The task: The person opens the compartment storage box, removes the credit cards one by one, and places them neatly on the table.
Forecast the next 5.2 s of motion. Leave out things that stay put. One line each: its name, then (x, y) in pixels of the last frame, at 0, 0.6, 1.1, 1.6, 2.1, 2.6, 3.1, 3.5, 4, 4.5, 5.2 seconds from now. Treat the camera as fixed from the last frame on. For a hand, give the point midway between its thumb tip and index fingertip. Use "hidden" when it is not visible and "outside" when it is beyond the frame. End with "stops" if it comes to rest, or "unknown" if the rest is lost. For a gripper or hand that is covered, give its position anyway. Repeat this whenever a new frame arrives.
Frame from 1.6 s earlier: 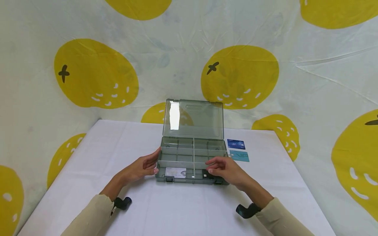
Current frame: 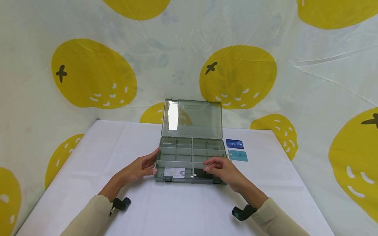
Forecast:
black credit card: (203, 174) (204, 172) (203, 171) (203, 171) (204, 170) (213, 164) (234, 158) (242, 159) (242, 165) (241, 167) (241, 168)
right hand: (209, 167) (215, 164) (214, 164) (210, 167) (214, 167) (227, 161) (246, 156) (255, 157) (255, 162) (255, 164) (256, 166)

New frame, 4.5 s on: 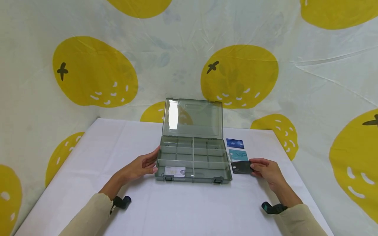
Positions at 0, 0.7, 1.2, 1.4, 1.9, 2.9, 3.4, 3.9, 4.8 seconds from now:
white credit card: (175, 172) (175, 172) (175, 172) (175, 172) (175, 172) (175, 172) (168, 171) stops
right hand: (255, 164) (256, 166) (252, 160) (240, 158) (213, 162) (174, 170) (169, 168) (171, 165) (173, 165)

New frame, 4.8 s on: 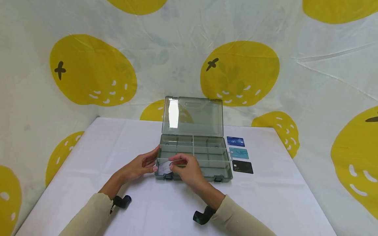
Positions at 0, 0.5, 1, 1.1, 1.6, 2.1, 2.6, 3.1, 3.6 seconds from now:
white credit card: (167, 168) (167, 167) (167, 166) (168, 165) (179, 162) (200, 159) (227, 161) (246, 166) (250, 177)
right hand: (173, 164) (171, 169) (174, 167) (176, 167) (190, 163) (213, 159) (240, 161) (259, 165) (263, 176)

